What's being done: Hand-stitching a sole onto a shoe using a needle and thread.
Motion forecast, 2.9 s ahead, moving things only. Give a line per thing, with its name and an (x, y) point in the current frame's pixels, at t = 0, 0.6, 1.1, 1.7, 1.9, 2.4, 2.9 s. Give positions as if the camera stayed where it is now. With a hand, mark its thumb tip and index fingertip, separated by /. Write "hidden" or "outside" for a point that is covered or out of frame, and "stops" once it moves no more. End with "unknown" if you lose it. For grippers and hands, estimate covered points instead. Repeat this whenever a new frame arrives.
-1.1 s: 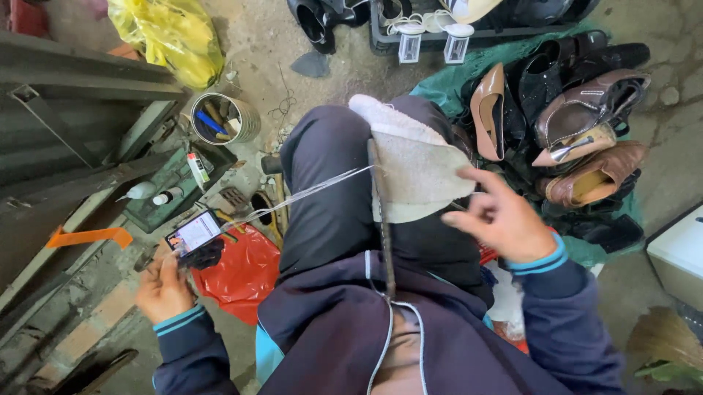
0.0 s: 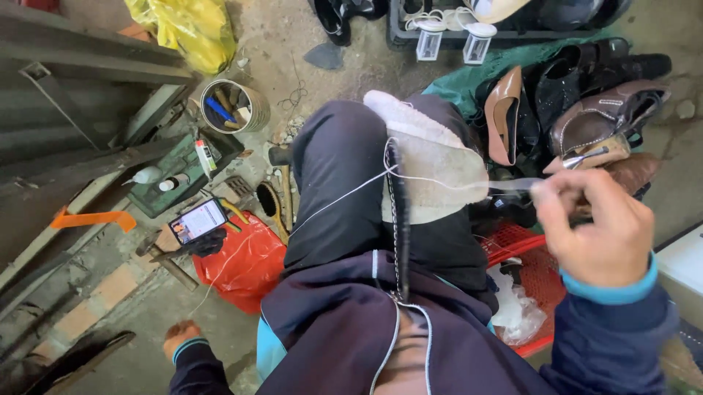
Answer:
black sole with white stitching: (399, 217) (399, 217) (435, 207) (439, 202) (440, 202) (442, 201) (402, 186)
needle with white thread: (330, 205) (374, 191) (403, 172) (444, 175) (447, 172) (448, 172) (398, 161)
left hand: (198, 330)/(194, 327) (332, 208)/(329, 186) (384, 190)/(392, 174) (410, 201)/(436, 182) (412, 198)/(440, 177) (412, 199)/(439, 177) (355, 180)/(390, 163)
right hand: (543, 187)/(557, 190) (533, 197)/(540, 195) (442, 197)/(464, 192) (448, 188)/(449, 184) (448, 186)/(449, 183) (449, 187)/(449, 180) (405, 181)/(408, 166)

